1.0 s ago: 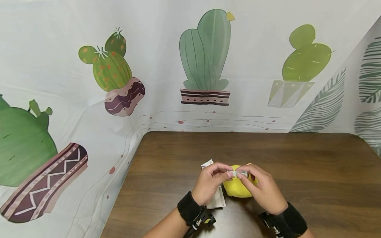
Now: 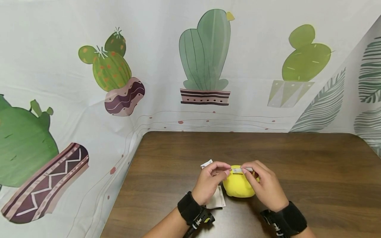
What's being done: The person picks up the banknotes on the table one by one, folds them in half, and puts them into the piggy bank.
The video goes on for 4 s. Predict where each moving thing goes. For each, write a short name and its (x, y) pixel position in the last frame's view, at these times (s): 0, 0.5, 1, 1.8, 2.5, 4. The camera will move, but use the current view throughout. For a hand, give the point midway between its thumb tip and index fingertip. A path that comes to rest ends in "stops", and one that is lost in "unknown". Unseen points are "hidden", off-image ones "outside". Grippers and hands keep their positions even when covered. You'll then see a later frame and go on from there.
right hand: (240, 170) (240, 171) (239, 172) (234, 173) (229, 172) (239, 174)

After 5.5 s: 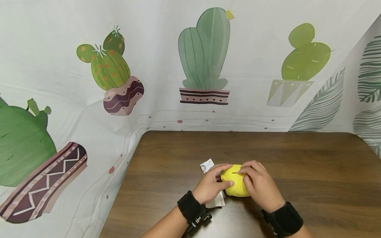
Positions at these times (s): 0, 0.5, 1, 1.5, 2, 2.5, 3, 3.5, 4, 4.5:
white and purple banknote: (207, 166) (207, 166) (207, 166) (207, 166) (210, 170) (212, 170) (211, 169) (211, 163) (213, 158) (221, 159)
left hand: (230, 173) (224, 167) (212, 158) (206, 159) (208, 167) (208, 170) (206, 168) (206, 162) (208, 157) (212, 157)

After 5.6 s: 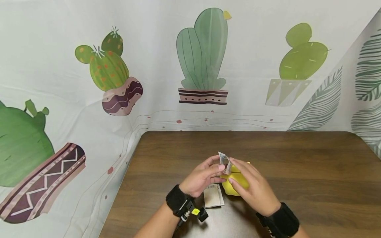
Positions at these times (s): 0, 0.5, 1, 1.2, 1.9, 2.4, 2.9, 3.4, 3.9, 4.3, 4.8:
white and purple banknote: (225, 163) (225, 165) (225, 169) (226, 171) (232, 174) (230, 176) (230, 173) (230, 173) (228, 170) stops
left hand: (220, 161) (222, 162) (226, 165) (228, 168) (227, 173) (225, 171) (223, 168) (224, 167) (223, 163) (223, 166) (222, 167)

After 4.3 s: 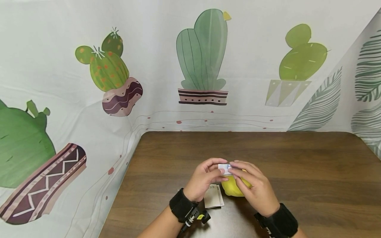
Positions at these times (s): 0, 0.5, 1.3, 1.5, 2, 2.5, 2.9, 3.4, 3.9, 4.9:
white and purple banknote: (226, 169) (229, 170) (229, 171) (230, 171) (233, 171) (233, 171) (233, 172) (236, 171) (239, 170) (240, 171)
right hand: (229, 173) (227, 175) (229, 172) (229, 172) (230, 172) (232, 172) (231, 172) (233, 172) (237, 170) (238, 172)

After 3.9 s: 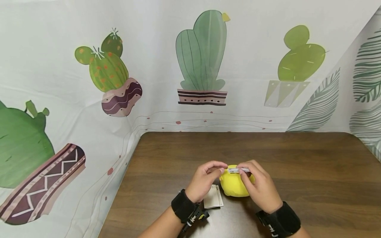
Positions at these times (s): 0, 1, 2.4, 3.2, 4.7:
left hand: (223, 168) (226, 171) (229, 173) stops

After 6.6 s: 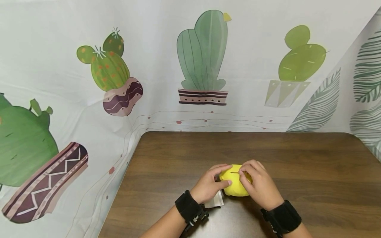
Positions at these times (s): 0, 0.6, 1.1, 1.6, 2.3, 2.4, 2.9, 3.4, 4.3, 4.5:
beige banknote: (215, 200) (215, 200) (215, 200) (214, 196) (214, 196) (214, 196) (212, 193) (205, 178) (214, 167) (219, 169)
left hand: (229, 172) (224, 172) (219, 174) (214, 190) (209, 195) (208, 194) (207, 191) (199, 177) (208, 167) (212, 167)

